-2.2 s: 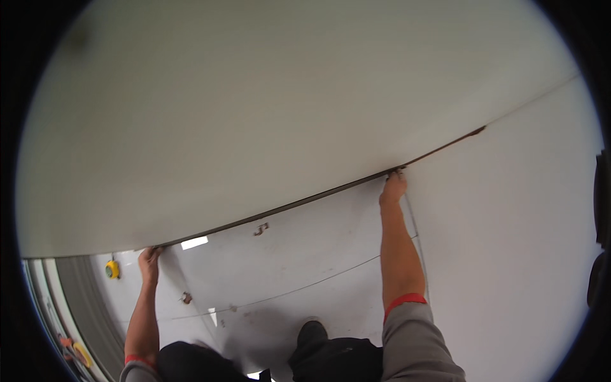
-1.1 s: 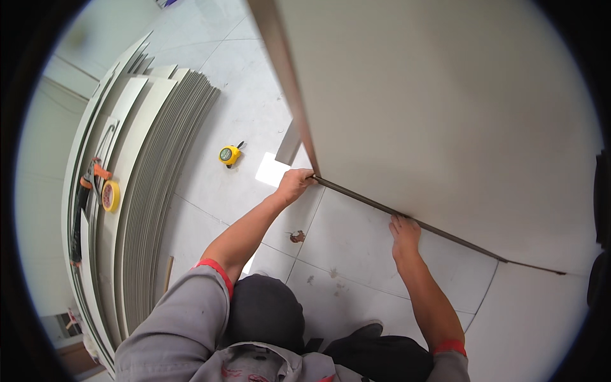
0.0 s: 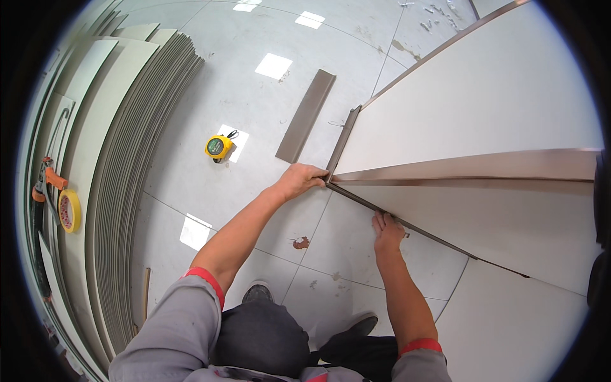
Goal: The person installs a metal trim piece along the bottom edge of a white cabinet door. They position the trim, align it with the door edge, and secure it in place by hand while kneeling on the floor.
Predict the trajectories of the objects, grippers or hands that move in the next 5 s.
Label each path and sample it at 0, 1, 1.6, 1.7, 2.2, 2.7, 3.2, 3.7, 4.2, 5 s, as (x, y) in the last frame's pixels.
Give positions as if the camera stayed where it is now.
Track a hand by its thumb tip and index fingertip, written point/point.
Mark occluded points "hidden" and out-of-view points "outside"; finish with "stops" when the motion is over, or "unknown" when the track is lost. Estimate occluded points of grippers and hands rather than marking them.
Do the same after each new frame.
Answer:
long brown metal trim strip: (401, 222) (400, 221) (402, 223) (405, 223) (409, 226) (414, 228) stops
left hand: (321, 185)/(329, 174) (320, 186)/(329, 172) (319, 185)/(327, 173) (319, 184)/(328, 172) (314, 184)/(319, 173) stops
right hand: (386, 215)/(386, 211) (387, 215)/(387, 211) (386, 214)/(385, 210) (386, 213)/(383, 210) (381, 210)/(378, 208) (376, 214)/(378, 209) (368, 217)/(372, 206) stops

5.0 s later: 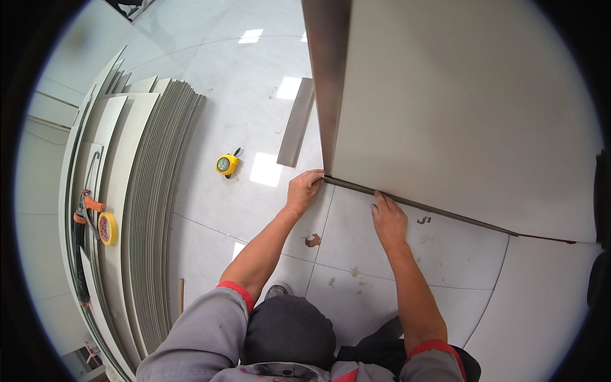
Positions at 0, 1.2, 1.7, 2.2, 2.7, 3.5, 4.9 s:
long brown metal trim strip: (422, 206) (413, 204) (411, 204) (405, 201) stops
left hand: (320, 180)/(322, 175) (326, 182)/(322, 177) (330, 185)/(325, 178) (333, 190)/(326, 177) (300, 198)/(299, 190) outside (62, 209)/(70, 212)
right hand: (374, 206)/(379, 192) (380, 205)/(381, 194) (380, 214)/(383, 198) (384, 243)/(378, 227) (372, 298)/(361, 286) (373, 362)/(381, 356) unknown

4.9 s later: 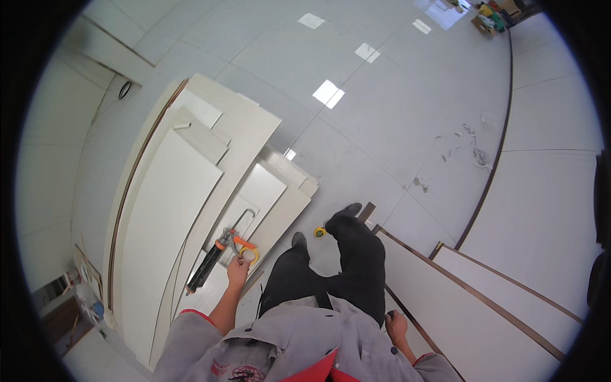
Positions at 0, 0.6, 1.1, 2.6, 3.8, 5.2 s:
short brown metal trim strip: (375, 229) (375, 229) (375, 229) (363, 240) stops
left hand: (248, 261)/(242, 257) (274, 170)/(267, 165) (408, 96)/(404, 94) (374, 222)/(377, 222) stops
right hand: (386, 316)/(388, 316) (399, 247)/(400, 249) (367, 250)/(363, 254) (348, 254)/(348, 258) (352, 254)/(352, 257) (354, 252)/(352, 258)

